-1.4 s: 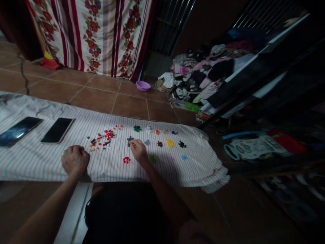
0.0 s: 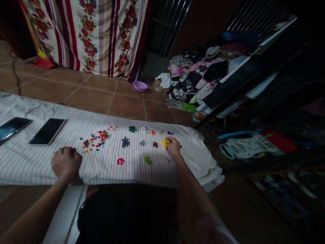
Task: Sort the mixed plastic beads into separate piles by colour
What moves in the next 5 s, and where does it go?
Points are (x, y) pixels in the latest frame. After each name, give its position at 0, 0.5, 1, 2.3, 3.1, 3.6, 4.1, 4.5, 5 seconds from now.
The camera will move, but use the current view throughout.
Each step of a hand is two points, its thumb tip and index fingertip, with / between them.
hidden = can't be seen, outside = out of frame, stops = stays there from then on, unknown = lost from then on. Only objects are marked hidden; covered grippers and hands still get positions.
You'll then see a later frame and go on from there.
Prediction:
yellow bead: hidden (86, 150) (86, 149) (170, 147) hidden hidden hidden hidden hidden
yellow bead: hidden hidden hidden hidden hidden (83, 146) (84, 143) (123, 137) (169, 143)
right hand: (169, 141)/(165, 139) (121, 144)/(116, 143) (86, 150)/(83, 150) (171, 149)/(169, 145) (165, 144)/(164, 142) (95, 147)/(90, 146) (86, 144)/(83, 144) (125, 140)/(123, 137) (171, 145)/(168, 143)

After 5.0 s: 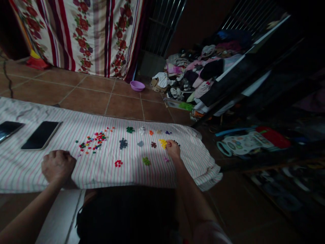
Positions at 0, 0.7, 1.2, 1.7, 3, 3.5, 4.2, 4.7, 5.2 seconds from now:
orange bead: hidden hidden (85, 141) (119, 136) hidden hidden hidden hidden hidden
orange bead: hidden hidden hidden hidden (108, 134) (111, 131) (162, 130) hidden hidden
right hand: (169, 144)/(166, 143) (125, 142)/(122, 141) (87, 143)/(85, 144) (121, 138)/(118, 137) (111, 137)/(106, 137) (113, 137)/(109, 135) (161, 132)/(159, 131) (155, 129)/(153, 127) (111, 131)/(107, 131)

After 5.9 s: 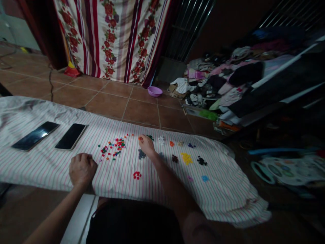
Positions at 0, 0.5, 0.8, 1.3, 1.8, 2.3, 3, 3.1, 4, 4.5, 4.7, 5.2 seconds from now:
orange bead: (140, 139) (172, 144) hidden hidden hidden hidden hidden hidden hidden hidden hidden hidden
orange bead: (133, 135) (133, 135) (133, 135) (132, 135) (157, 138) (172, 143) hidden hidden hidden hidden hidden hidden
orange bead: hidden hidden hidden hidden hidden (125, 137) (125, 137) (126, 137) (171, 143) hidden hidden hidden
right hand: (141, 140)/(138, 139) (174, 145)/(170, 144) (167, 142)/(164, 139) (133, 136)/(130, 136) (157, 139)/(153, 137) (173, 142)/(169, 140) (136, 137)/(132, 136) (129, 137)/(126, 137) (173, 142)/(171, 142) (173, 140)/(170, 138) (153, 138)/(150, 136) (124, 142)/(119, 142)

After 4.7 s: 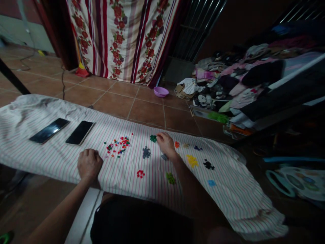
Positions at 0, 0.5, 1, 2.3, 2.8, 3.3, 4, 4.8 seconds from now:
orange bead: hidden hidden (125, 139) (176, 144) hidden hidden hidden hidden
dark green bead: hidden hidden hidden hidden hidden (125, 143) (154, 136) hidden
right hand: (158, 138)/(155, 136) (128, 140)/(124, 140) (128, 142)/(124, 141) (179, 143)/(175, 142) (131, 145)/(127, 144) (126, 146)/(124, 144) (157, 140)/(154, 137) (150, 142)/(146, 138)

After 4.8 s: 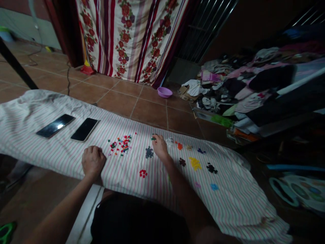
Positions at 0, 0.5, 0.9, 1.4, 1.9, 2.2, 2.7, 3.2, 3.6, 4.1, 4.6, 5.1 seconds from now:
dark green bead: hidden hidden hidden (126, 147) (143, 144) hidden hidden hidden hidden hidden hidden hidden
dark green bead: hidden hidden hidden hidden hidden hidden hidden (134, 138) (159, 138) hidden hidden hidden
right hand: (153, 142)/(150, 138) (128, 148)/(123, 148) (127, 149)/(123, 150) (129, 149)/(125, 149) (145, 146)/(141, 145) (154, 149)/(150, 148) (136, 144)/(133, 143) (137, 141)/(133, 138) (161, 140)/(158, 137) (156, 138)/(152, 136) (131, 139)/(130, 138) (131, 139)/(130, 139)

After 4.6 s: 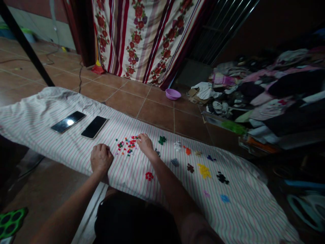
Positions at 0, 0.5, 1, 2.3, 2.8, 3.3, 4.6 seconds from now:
dark green bead: hidden (136, 138) (165, 143) hidden hidden hidden hidden
dark green bead: hidden hidden hidden (130, 146) (158, 139) (166, 142) hidden
right hand: (138, 140)/(137, 139) (138, 140)/(137, 140) (166, 144)/(165, 143) (132, 146)/(130, 145) (159, 142)/(156, 140) (168, 145)/(165, 140) (138, 142)/(136, 141)

